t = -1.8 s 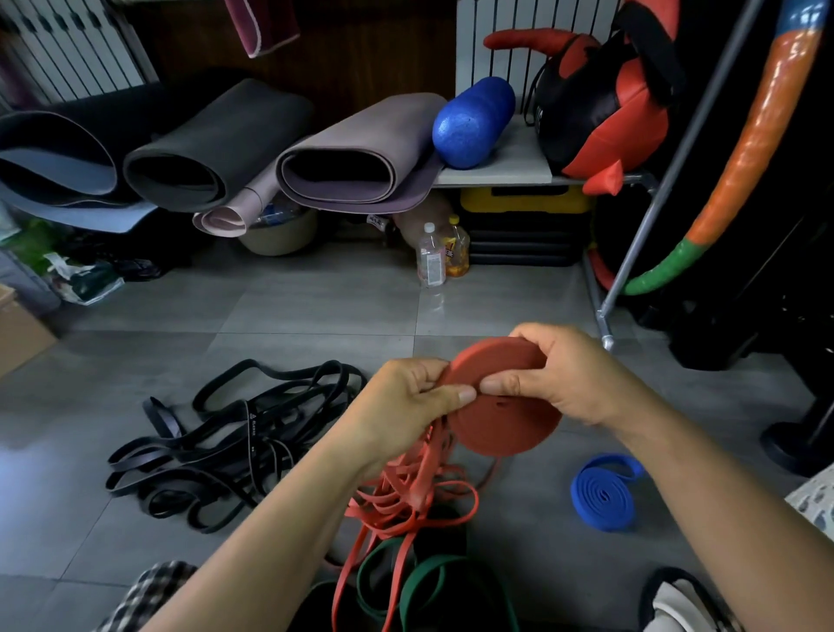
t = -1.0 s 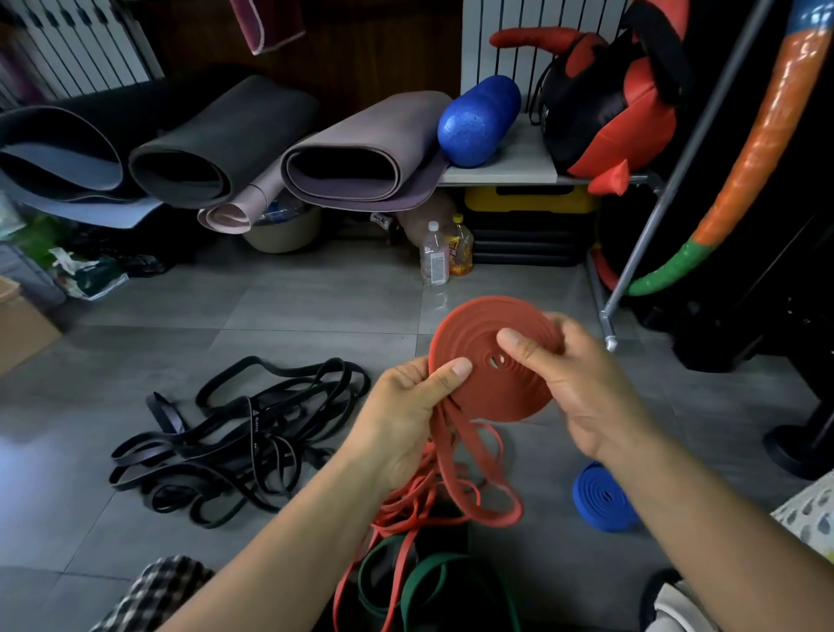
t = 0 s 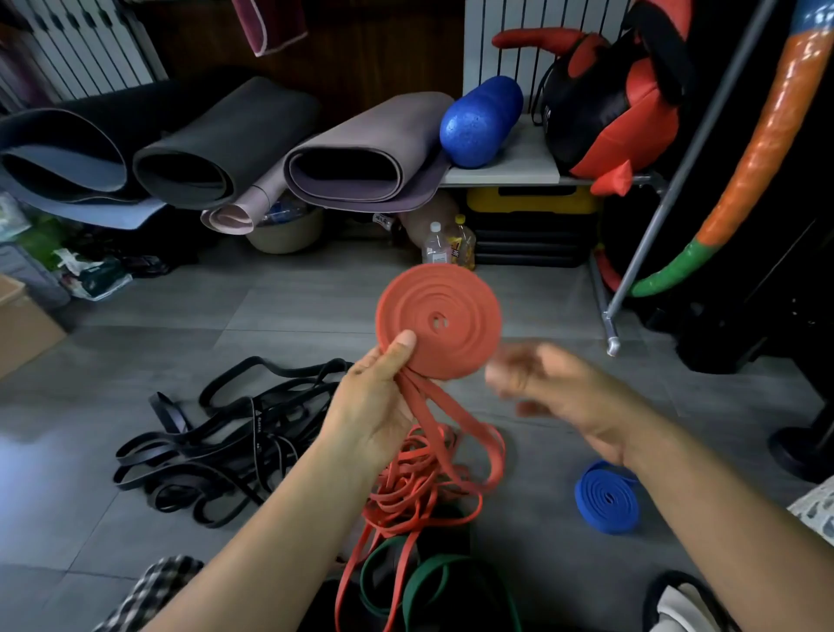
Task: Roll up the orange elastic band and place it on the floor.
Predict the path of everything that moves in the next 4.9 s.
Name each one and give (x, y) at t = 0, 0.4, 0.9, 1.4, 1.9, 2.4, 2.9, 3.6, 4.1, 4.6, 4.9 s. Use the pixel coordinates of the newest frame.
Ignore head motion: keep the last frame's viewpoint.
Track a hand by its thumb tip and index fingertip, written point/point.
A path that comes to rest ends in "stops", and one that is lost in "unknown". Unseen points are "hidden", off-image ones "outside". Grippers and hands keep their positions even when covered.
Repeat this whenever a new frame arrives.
dark orange elastic band: (438, 322) (380, 292) (394, 300) (506, 411) (502, 374) (493, 369) (491, 378) (518, 410) (536, 394) (513, 395) (514, 400)
left hand: (417, 335)/(429, 332) (365, 312)/(378, 302) (376, 317)/(393, 308) (478, 388)/(494, 387) (452, 346)/(479, 357) (432, 356)/(467, 367) (435, 334)/(467, 357) (468, 356)/(483, 377) (466, 389)/(479, 388) (456, 387)/(476, 378) (503, 404)/(471, 370)
right hand: (484, 373)/(484, 358) (467, 415)/(464, 420) (479, 401)/(470, 424) (490, 358)/(484, 363) (509, 312)/(506, 327) (524, 319)/(508, 330) (497, 360)/(491, 364) (502, 364)/(501, 363) (521, 347)/(528, 350) (507, 346)/(515, 353) (519, 350)/(525, 367)

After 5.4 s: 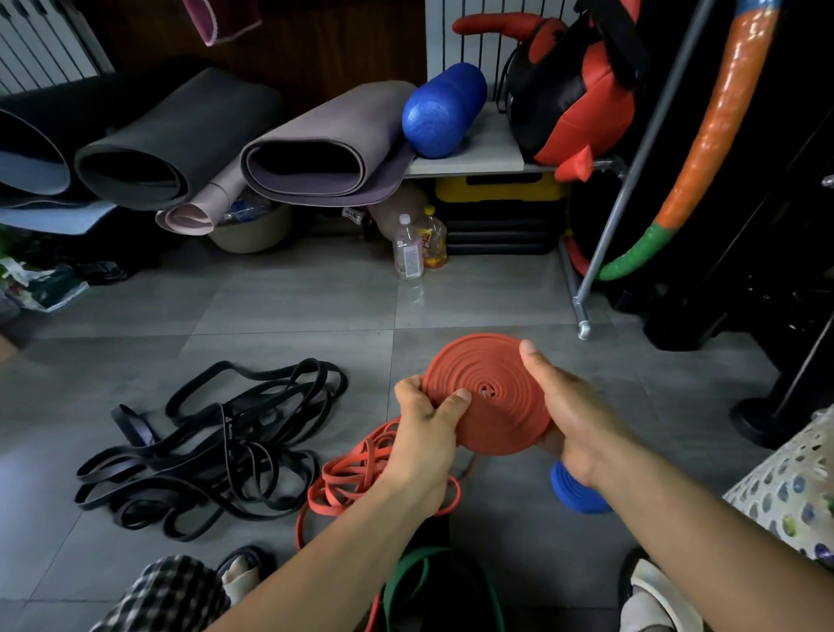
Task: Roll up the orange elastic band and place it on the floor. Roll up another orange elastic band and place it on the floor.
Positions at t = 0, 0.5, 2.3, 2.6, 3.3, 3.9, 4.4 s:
dark orange elastic band: (487, 391) (521, 461) (564, 523) (573, 524) (571, 532) (582, 551) (582, 551)
bright orange elastic band: (352, 477) (352, 477) (352, 477) (352, 477) (352, 477) (369, 487) (391, 478)
left hand: (464, 386)/(445, 379) (496, 430)/(486, 404) (563, 522)/(564, 522) (557, 524)/(565, 499) (489, 531)/(490, 504) (440, 525)/(430, 522) (389, 493)/(374, 507)
right hand: (507, 344)/(498, 367) (501, 435)/(484, 365) (544, 568)/(566, 502) (544, 594)/(581, 533) (544, 545)/(598, 521) (460, 530)/(447, 487) (390, 482)/(392, 473)

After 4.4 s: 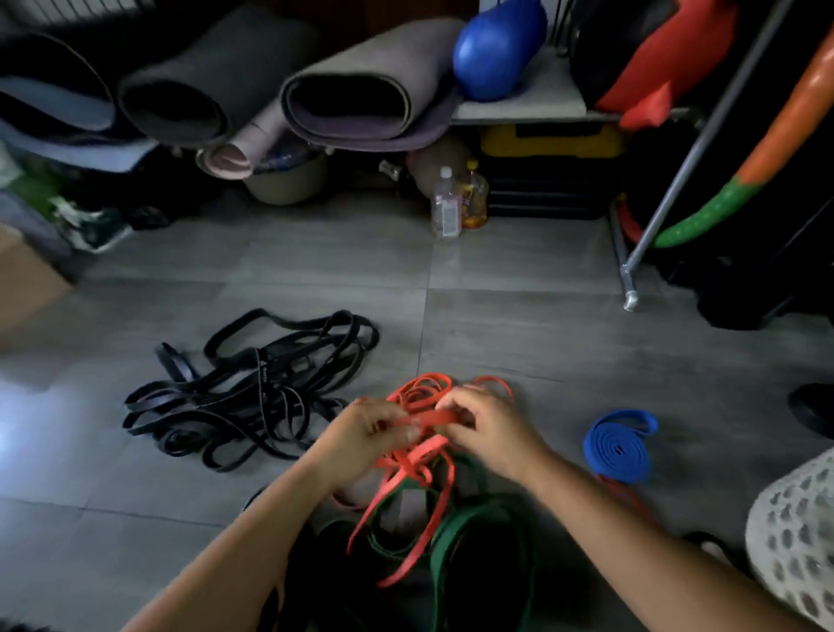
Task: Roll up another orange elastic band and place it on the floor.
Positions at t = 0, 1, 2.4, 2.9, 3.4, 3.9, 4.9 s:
bright orange elastic band: (425, 427) (506, 408) (490, 393) (501, 388) (489, 379) (511, 402) (505, 354)
left hand: (429, 434)/(413, 446) (495, 419)/(488, 436) (497, 409)/(505, 418) (491, 406)/(502, 407) (482, 389)/(520, 404) (506, 417)/(488, 430) (508, 384)/(489, 359)
right hand: (430, 425)/(432, 416) (512, 428)/(495, 389) (476, 434)/(464, 383) (497, 407)/(486, 389) (488, 412)/(471, 386) (478, 429)/(479, 403) (514, 373)/(493, 345)

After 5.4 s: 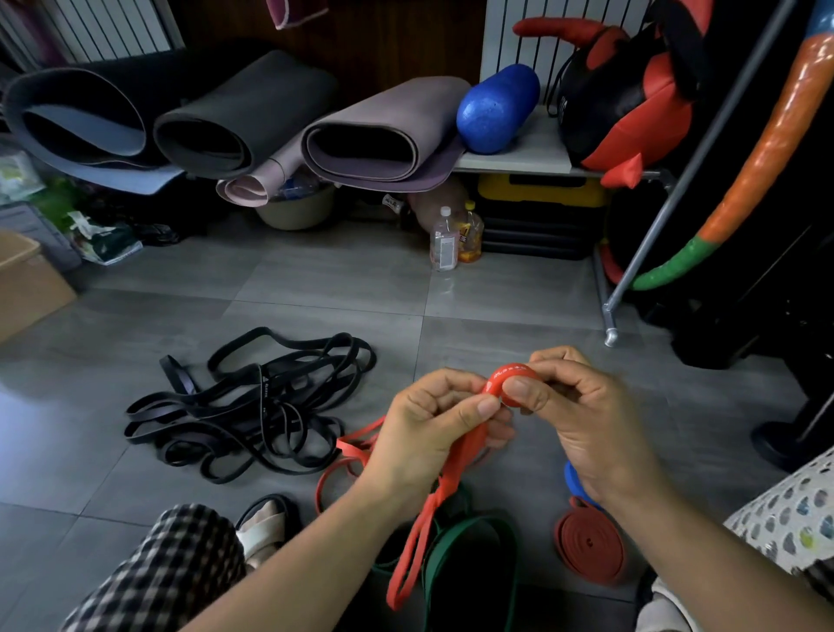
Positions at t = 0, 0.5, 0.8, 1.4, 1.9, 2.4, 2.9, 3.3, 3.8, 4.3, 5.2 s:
bright orange elastic band: (509, 382) (480, 372) (486, 406) (495, 360) (469, 386) (492, 365) (486, 356) (490, 392) (523, 390) (564, 403) hidden
left hand: (501, 407)/(494, 396) (488, 389)/(493, 372) (490, 412)/(498, 407) (496, 385)/(493, 367) (471, 388)/(477, 382) (485, 384)/(485, 362) (486, 377)/(487, 357) (482, 402)/(493, 390) (483, 411)/(493, 393) (468, 447)/(485, 428) unknown
right hand: (514, 387)/(500, 375) (487, 371)/(471, 366) (482, 429)/(481, 399) (486, 372)/(494, 370) (479, 399)/(482, 348) (495, 378)/(488, 357) (494, 367)/(489, 350) (478, 416)/(478, 391) (512, 408)/(508, 391) (560, 425)/(542, 399) unknown

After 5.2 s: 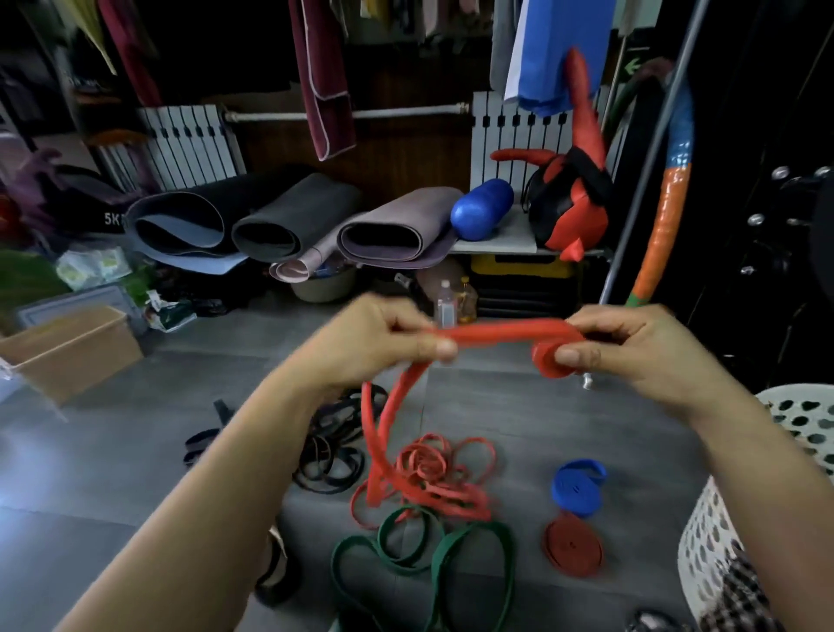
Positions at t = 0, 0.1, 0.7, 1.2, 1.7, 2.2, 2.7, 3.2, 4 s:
bright orange elastic band: (550, 349) (538, 376) (540, 440) (529, 446) (532, 458) (513, 448) (529, 464) (527, 439) (537, 442)
left hand: (461, 353)/(457, 356) (465, 423)/(454, 417) (538, 455)/(534, 440) (540, 460)/(540, 448) (522, 475)/(520, 455) (523, 468)/(523, 453) (520, 482)/(530, 464) (529, 463)/(531, 453) (544, 463)/(535, 453)
right hand: (576, 367)/(539, 346) (551, 392)/(528, 374) (540, 445)/(534, 436) (526, 443)/(522, 434) (537, 467)/(531, 454) (516, 456)/(507, 454) (530, 467)/(523, 449) (541, 440)/(529, 442) (540, 442)/(537, 438)

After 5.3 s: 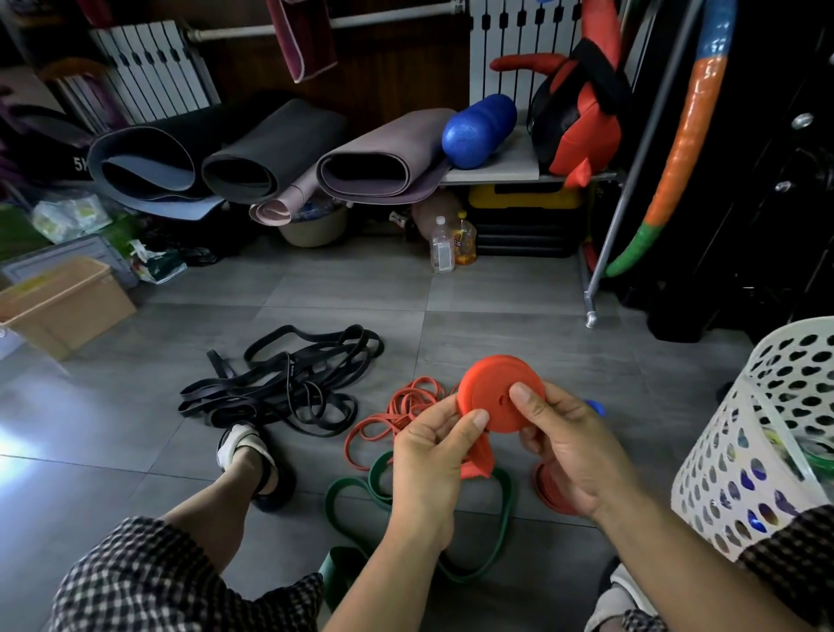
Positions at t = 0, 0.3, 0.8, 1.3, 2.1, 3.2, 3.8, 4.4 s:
bright orange elastic band: (502, 392) (499, 431) (506, 404) (489, 391) (519, 376) (512, 414) (497, 384) (516, 409)
left hand: (492, 414)/(493, 396) (480, 435)/(493, 426) (479, 423)/(481, 398) (469, 404)/(473, 385) (490, 384)/(482, 358) (491, 418)/(498, 393) (495, 395)/(492, 394) (483, 425)/(494, 409)
right hand: (507, 390)/(498, 392) (491, 454)/(485, 412) (505, 406)/(508, 397) (492, 410)/(489, 375) (516, 390)/(520, 384) (513, 412)/(521, 400) (518, 386)/(512, 392) (525, 404)/(520, 390)

